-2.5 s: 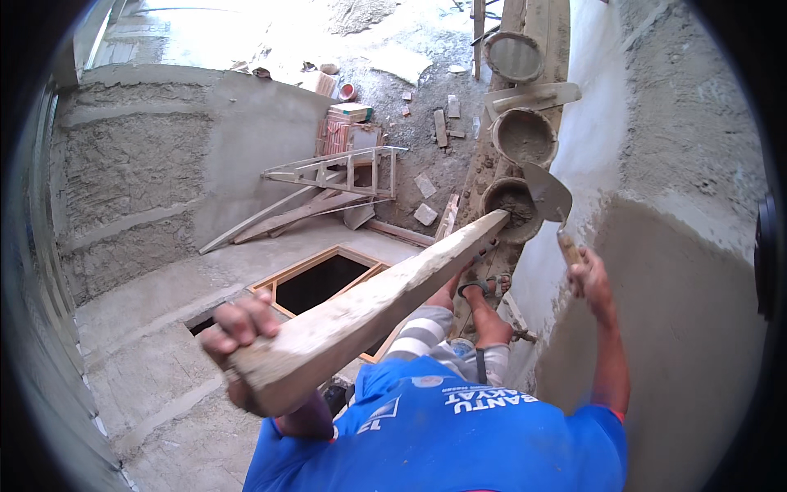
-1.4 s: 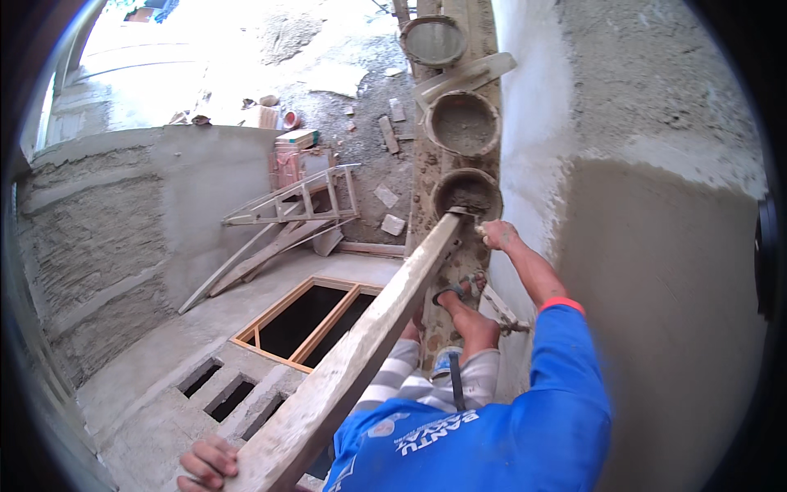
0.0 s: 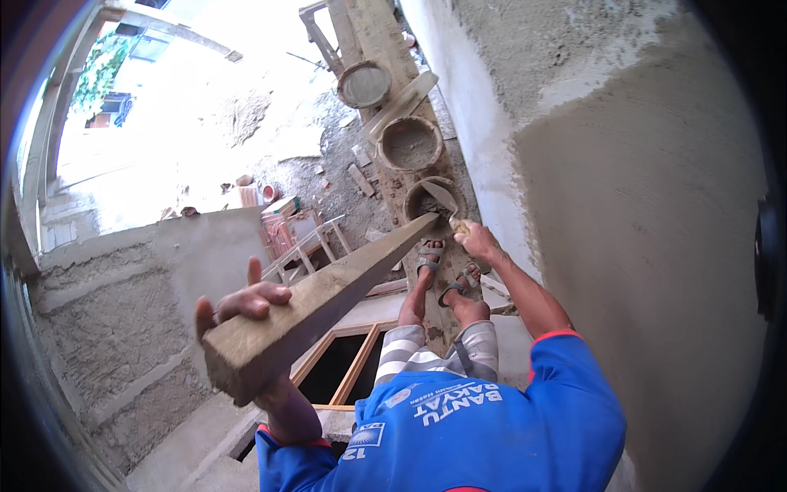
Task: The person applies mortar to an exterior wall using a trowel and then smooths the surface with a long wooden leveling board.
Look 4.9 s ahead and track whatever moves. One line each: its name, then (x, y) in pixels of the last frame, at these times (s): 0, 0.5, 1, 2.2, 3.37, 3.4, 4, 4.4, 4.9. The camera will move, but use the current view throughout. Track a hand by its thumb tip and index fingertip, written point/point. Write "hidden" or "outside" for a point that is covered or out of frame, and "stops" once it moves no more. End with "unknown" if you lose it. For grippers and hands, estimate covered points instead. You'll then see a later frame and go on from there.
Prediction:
long wooden leveling board: (338, 289) (355, 289) (354, 260) (145, 435) (556, 342) (552, 334) (558, 235) (587, 251) (663, 303)
wooden-handled steel trowel: (449, 209) (379, 293) (443, 225) (416, 153) stops
left hand: (274, 399)/(215, 305) (278, 362)/(215, 338) (213, 364)/(191, 340) unknown
right hand: (462, 235)/(464, 225) (427, 356)/(426, 321) (449, 237)/(450, 235) (416, 336)/(444, 249) (573, 440)/(574, 427) (569, 432)/(569, 419) (569, 328)/(563, 318) (584, 371)/(585, 359) (617, 446)/(617, 435)

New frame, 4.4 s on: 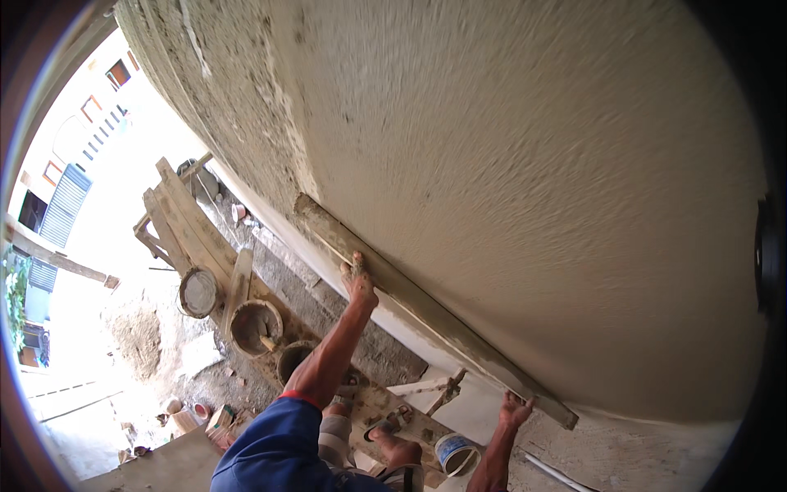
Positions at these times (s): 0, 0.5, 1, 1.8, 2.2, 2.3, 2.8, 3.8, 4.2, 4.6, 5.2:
long wooden leveling board: (437, 320) (522, 314) (525, 315) (684, 106) (681, 156) hidden hidden hidden hidden hidden hidden
left hand: (356, 251)/(357, 256) (412, 196)/(402, 226) (404, 199)/(393, 215) unknown
right hand: (537, 395)/(530, 384) (625, 418)/(619, 406) (612, 426)/(636, 423) (694, 391)/(722, 381) (688, 417)/(711, 413) unknown

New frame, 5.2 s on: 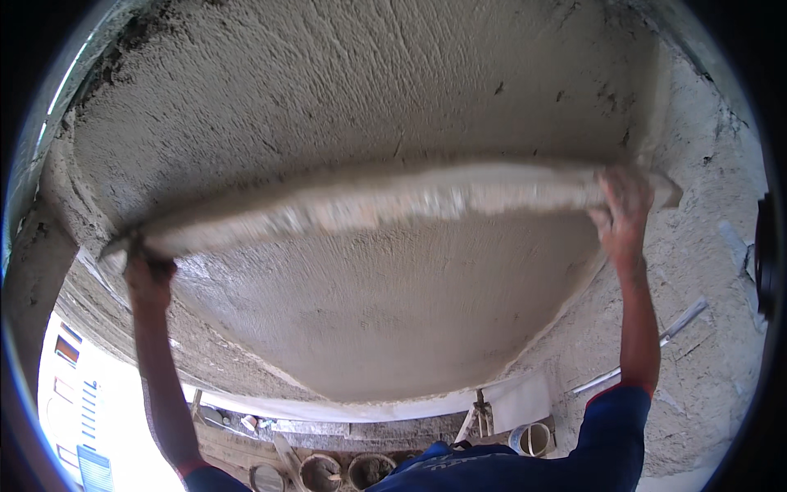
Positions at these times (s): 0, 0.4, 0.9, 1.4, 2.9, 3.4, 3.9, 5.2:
long wooden leveling board: (400, 199) (412, 330) (301, 181) (364, 86) (420, 244) (318, 210) (204, 176) (397, 363)
left hand: (135, 230)/(150, 228) (253, 339)/(265, 339) (114, 205)/(129, 206) (93, 176)/(110, 178) (170, 290)/(169, 269) unknown
right hand: (592, 209)/(597, 175) (538, 322)/(536, 314) (588, 193)/(599, 165) (599, 119)/(607, 83) (593, 229)/(589, 209) unknown

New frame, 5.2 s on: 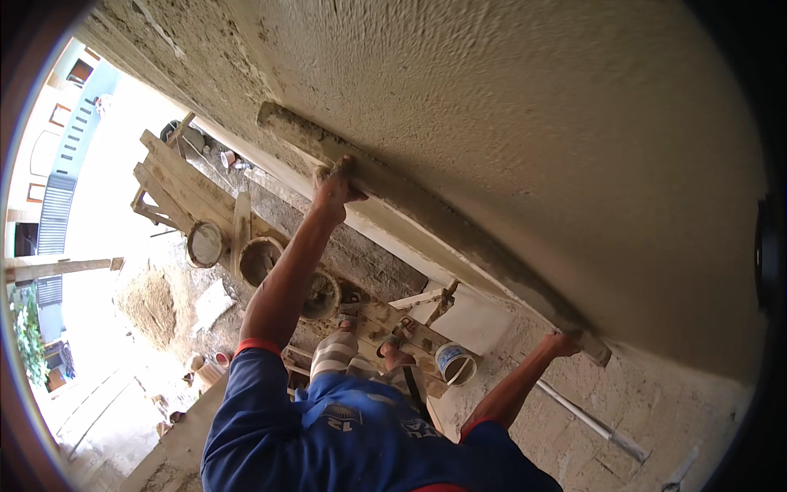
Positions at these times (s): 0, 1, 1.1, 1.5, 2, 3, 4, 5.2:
long wooden leveling board: (449, 228) (395, 251) (395, 262) (408, 253) (403, 231) (507, 150) hidden hidden
left hand: (346, 156)/(350, 166) (349, 222)/(349, 222) (351, 232)/(351, 233) (363, 226)/(363, 226) (353, 205)/(352, 203) (314, 29)/(323, 38) unknown
right hand: (584, 323)/(585, 331) (480, 304)/(475, 299) (478, 312)/(473, 307) (481, 299)/(476, 294) (485, 293)/(480, 289) (651, 359)/(647, 344) unknown

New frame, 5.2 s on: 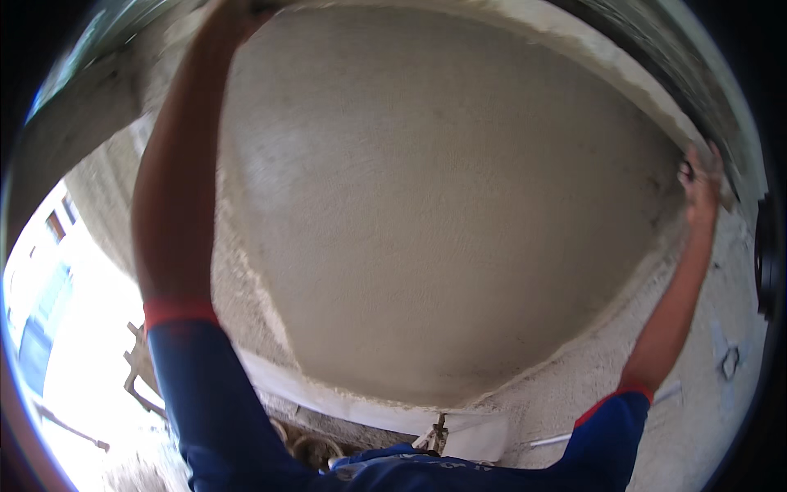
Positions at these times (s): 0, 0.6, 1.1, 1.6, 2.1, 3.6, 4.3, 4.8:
long wooden leveling board: (541, 22) (459, 80) (403, 276) (445, 386) (459, 418) outside outside outside
left hand: outside (253, 52)/(260, 65) (272, 241)/(280, 251) (312, 376)/(324, 372) (336, 449)/(343, 448) outside outside unknown
right hand: (690, 149)/(706, 147) (671, 201)/(678, 198) (589, 307)/(597, 304) (642, 365)/(637, 345) (624, 370)/(621, 329) outside/(278, 475) (306, 447)/(305, 441) (277, 448)/(279, 442)

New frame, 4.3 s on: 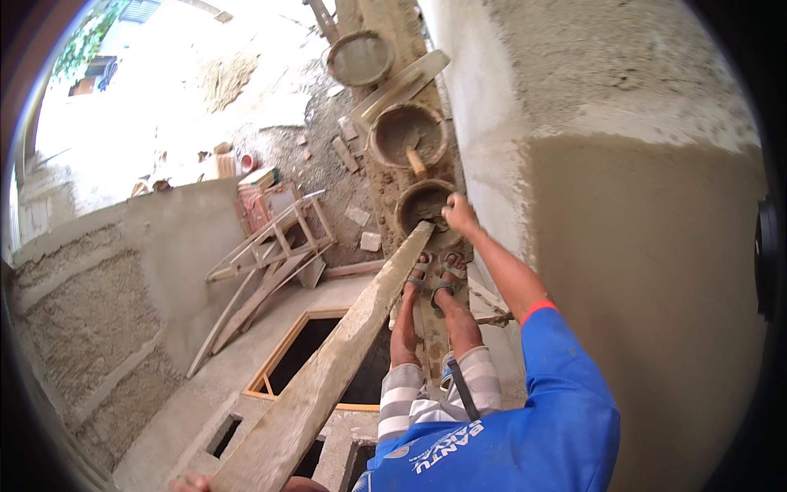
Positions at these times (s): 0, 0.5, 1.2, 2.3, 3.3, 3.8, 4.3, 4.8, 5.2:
long wooden leveling board: (347, 347) (354, 330) (247, 484) (339, 359) (234, 484) outside outside outside (182, 483)
wooden-handled steel trowel: (412, 151) (412, 143) (441, 231) (432, 249) (465, 286) (368, 419) (445, 293) (458, 245) (453, 281)
left hand: outside outside outside outside outside/(111, 445) outside unknown
right hand: (445, 210)/(451, 203) (410, 160)/(419, 157) (483, 293)/(480, 270) (449, 282)/(444, 262) (473, 359)/(484, 315) (402, 464)/(412, 448) (440, 338)/(451, 306) (449, 288)/(462, 260) (444, 324)/(456, 296)

